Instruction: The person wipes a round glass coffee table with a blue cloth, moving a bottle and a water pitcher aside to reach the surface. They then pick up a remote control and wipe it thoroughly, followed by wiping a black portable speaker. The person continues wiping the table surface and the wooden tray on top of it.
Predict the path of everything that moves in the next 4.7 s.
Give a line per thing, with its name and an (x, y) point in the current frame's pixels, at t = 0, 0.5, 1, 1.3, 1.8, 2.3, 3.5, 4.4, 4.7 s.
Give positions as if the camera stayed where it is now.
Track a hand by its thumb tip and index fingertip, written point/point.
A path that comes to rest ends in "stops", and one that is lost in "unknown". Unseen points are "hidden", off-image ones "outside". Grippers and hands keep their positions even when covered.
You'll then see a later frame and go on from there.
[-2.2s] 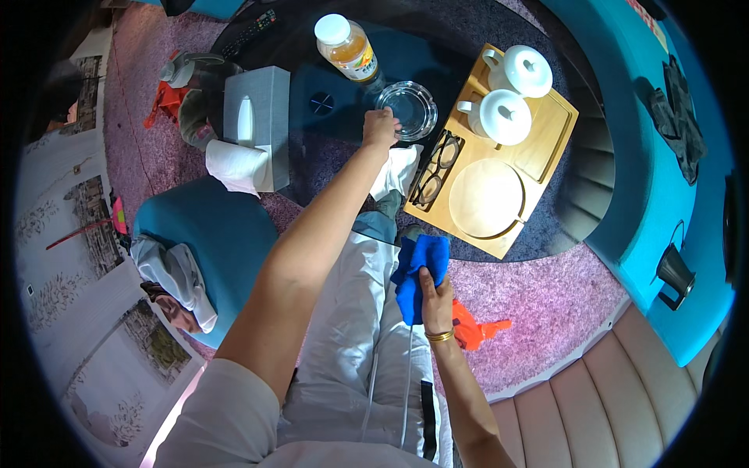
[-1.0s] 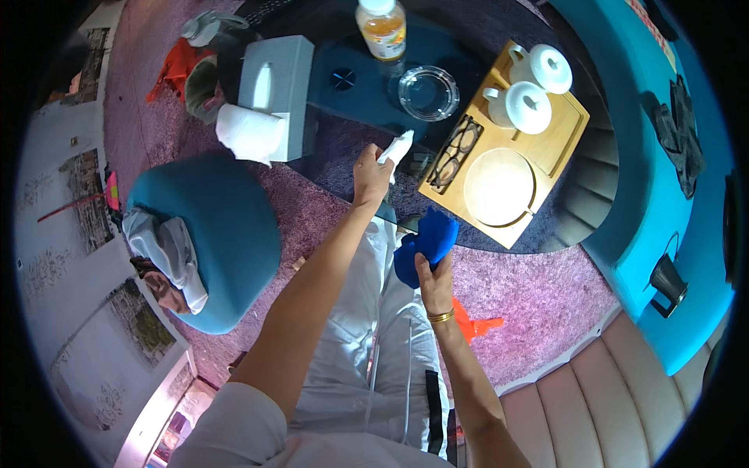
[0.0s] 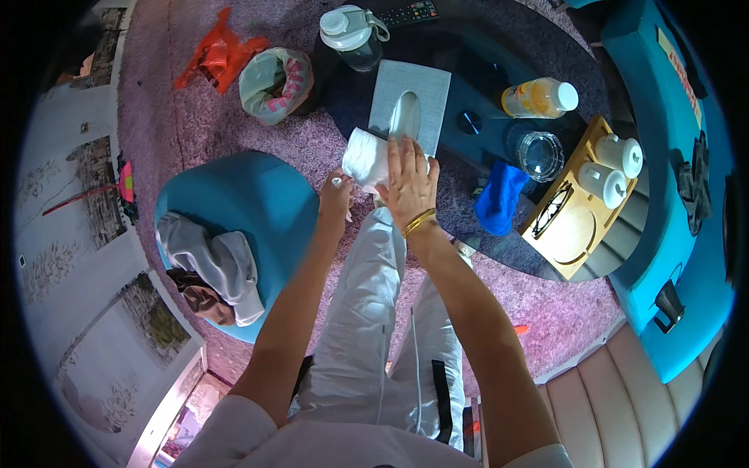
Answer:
blue cloth: (500, 198) (500, 198) (500, 198) (500, 198) (500, 198) (500, 198) (500, 198) (501, 186) (502, 225)
crumpled white tissue: (338, 184) (359, 148) (376, 151) (369, 157) (384, 147) (359, 139) (393, 167) (462, 169) (456, 152)
folded white paper towel: (366, 159) (399, 138) (404, 123) (403, 124) (410, 116) (406, 129) stops
left hand: (349, 178)/(348, 175) (375, 136)/(378, 134) (392, 145)/(387, 138) (386, 146)/(387, 141) (395, 140)/(391, 131) (369, 127)/(378, 133) (386, 159)/(396, 155) (460, 200)/(477, 180) (460, 179)/(456, 152)
right hand: (383, 182)/(395, 140) (399, 157)/(415, 148) (401, 150)/(422, 132) (401, 156)/(423, 136) (395, 147)/(429, 122) (400, 159)/(427, 136) (423, 185)/(451, 162) (477, 202)/(491, 183) (480, 229)/(497, 215)

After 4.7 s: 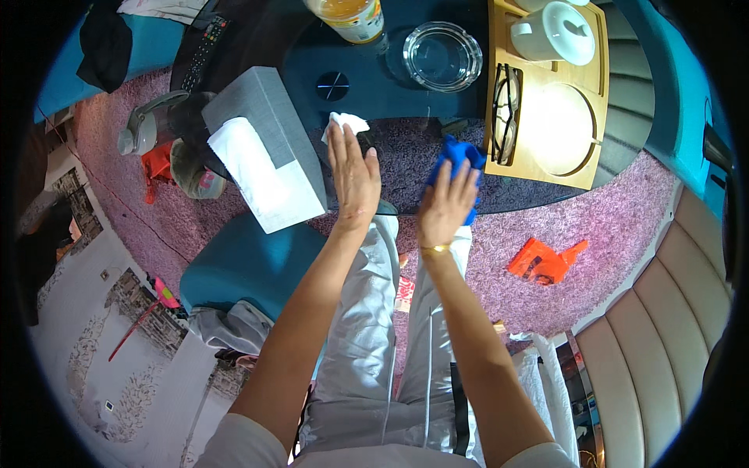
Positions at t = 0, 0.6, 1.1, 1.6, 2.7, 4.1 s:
blue cloth: (459, 170) (417, 177) (409, 163) (505, 187) (454, 197) (409, 160)
crumpled white tissue: (345, 125) (375, 158) (359, 158) (413, 155) (412, 172) (412, 172)
orange drink bottle: (349, 16) (349, 16) (349, 16) (349, 16) (349, 16) (303, 14)
left hand: (371, 150)/(345, 125) (371, 162)/(375, 155) (367, 154)/(362, 150) (422, 177)/(429, 144) (425, 164)/(403, 125) (258, 15)/outside
right hand: (437, 188)/(447, 161) (412, 206)/(399, 180) (401, 194)/(389, 167) (493, 215)/(493, 191) (462, 223)/(451, 202) (410, 64)/(349, 78)

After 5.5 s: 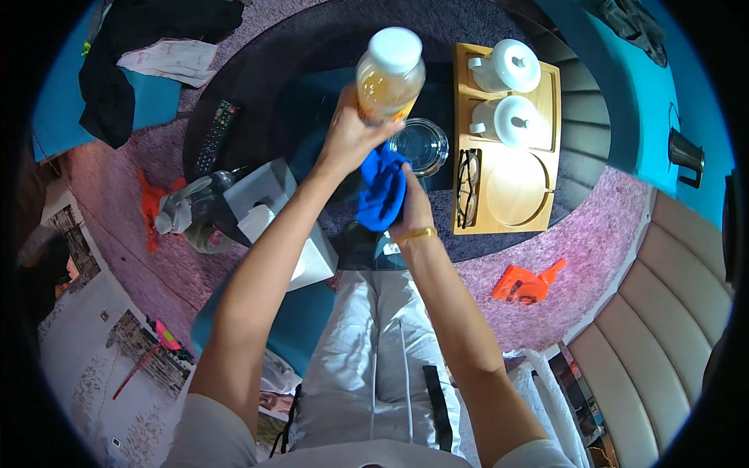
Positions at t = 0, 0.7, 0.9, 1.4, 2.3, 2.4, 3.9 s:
blue cloth: (382, 190) (384, 226) (376, 232) (316, 106) (328, 190) (330, 176) (316, 236)
grey tissue box: (276, 216) (276, 216) (276, 216) (276, 216) (281, 225) (280, 225) (341, 140)
orange drink bottle: (389, 80) (458, 74) stops
left hand: (401, 126)/(377, 89) (443, 111)/(410, 63) (388, 140)/(364, 102) (248, 251)/(232, 240) (286, 265)/(280, 256) (289, 267)/(280, 256) (337, 189)/(323, 179)
right hand: (406, 161)/(384, 161) (400, 202)/(388, 198) (380, 193)/(378, 182) (312, 140)/(308, 112) (342, 225)/(328, 209) (343, 207)/(330, 190) (328, 270)/(322, 252)

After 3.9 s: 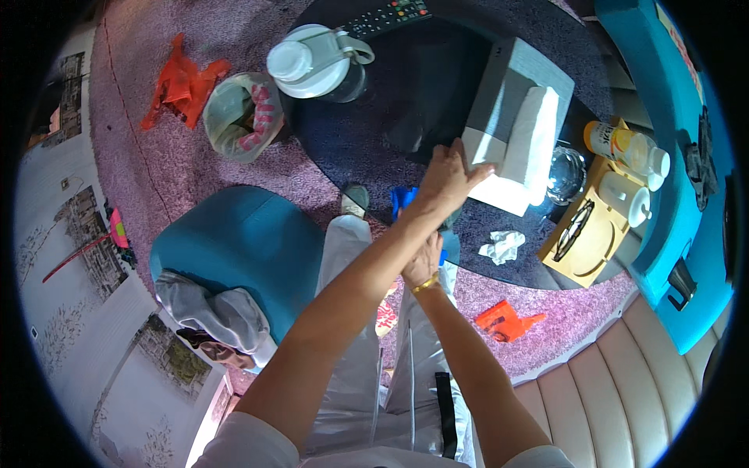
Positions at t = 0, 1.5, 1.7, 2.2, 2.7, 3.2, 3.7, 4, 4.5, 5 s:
blue cloth: (404, 200) (356, 69) (435, 66) (375, 153) (374, 153) (346, 121) (299, 18) (285, 123) (353, 251) (388, 464)
grey tissue box: (516, 126) (518, 107) stops
clear water bottle with grey lid: (317, 66) (227, 99) (283, 96) (461, 137) stops
black remote control: (384, 19) (384, 19) (384, 19) (384, 19) (384, 19) (378, 21) (243, 83) (238, 103) (303, 197) (399, 453)
left hand: (491, 169)/(461, 147) (282, 109)/(257, 91) (340, 122)/(320, 97) (467, 170)/(433, 105) (455, 178)/(430, 99) (357, 49)/(341, 15) (250, 90)/(255, 93) (253, 124)/(248, 109) (321, 272)/(282, 205) (348, 448)/(345, 442)
right hand: (399, 243)/(403, 221) (353, 114)/(353, 85) (400, 97)/(419, 70) (359, 192)/(360, 158) (356, 194)/(363, 161) (335, 157)/(336, 124) (294, 57)/(296, 37) (298, 154)/(287, 138) (385, 235)/(353, 196) outside/(421, 424)

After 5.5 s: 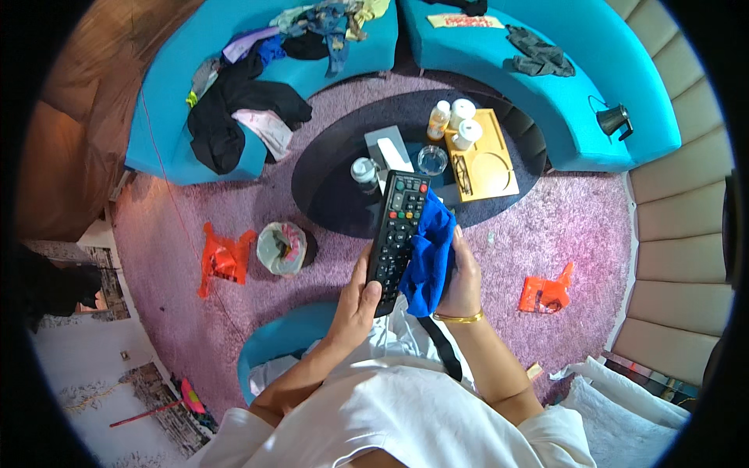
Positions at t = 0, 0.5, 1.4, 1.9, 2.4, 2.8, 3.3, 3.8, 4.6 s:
blue cloth: (429, 252) (411, 241) (451, 179) (452, 170) (456, 174) (450, 194) (484, 188) (474, 192) (479, 158)
black remote control: (396, 240) (409, 226) (431, 208) (442, 209) (440, 216) (421, 234) (438, 224) (443, 234) (454, 254)
left hand: (383, 283)/(373, 242) (387, 289)/(375, 239) (398, 267)/(401, 210) (441, 265)/(429, 205) (433, 259)/(422, 205) (419, 273)/(414, 214) (425, 275)/(420, 210) (408, 261)/(427, 206) (435, 288)/(454, 266)
right hand: (452, 227)/(421, 215) (432, 223)/(428, 194) (480, 184)/(471, 148) (489, 184)/(474, 162) (499, 188)/(479, 153) (479, 187)/(460, 161) (530, 178)/(494, 157) (493, 190)/(481, 161) (517, 181)/(489, 171)

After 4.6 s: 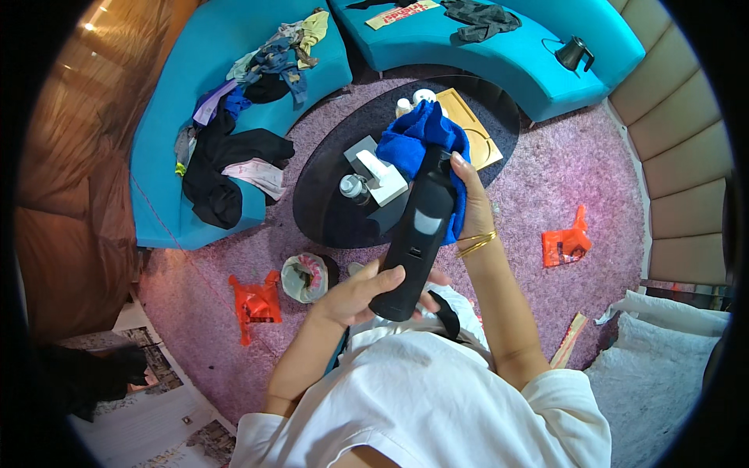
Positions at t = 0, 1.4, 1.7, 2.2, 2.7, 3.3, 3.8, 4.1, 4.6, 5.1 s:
blue cloth: (419, 146) (414, 178) (404, 174) (396, 170) (405, 171) (391, 171) (448, 195) (445, 213) (442, 213) (448, 207)
black remote control: (418, 234) (412, 200) (414, 188) (422, 169) (429, 189) (414, 172) (435, 167) (430, 162) (414, 152) (418, 154)
left hand: (401, 266)/(427, 244) (416, 255)/(396, 206) (417, 238)/(396, 200) (421, 244)/(383, 191) (412, 243)/(413, 219) (408, 226)/(388, 191) (434, 245)/(390, 186) (433, 242)/(389, 187) (414, 219)/(378, 175) (421, 233)/(376, 184)
right hand: (456, 154)/(435, 153) (412, 175)/(426, 156) (420, 169)/(416, 158) (424, 174)/(413, 161) (453, 160)/(418, 168) (423, 191)/(415, 167) (460, 175)/(433, 163) (464, 171)/(425, 170) (428, 235)/(437, 173) (437, 208)/(433, 179)

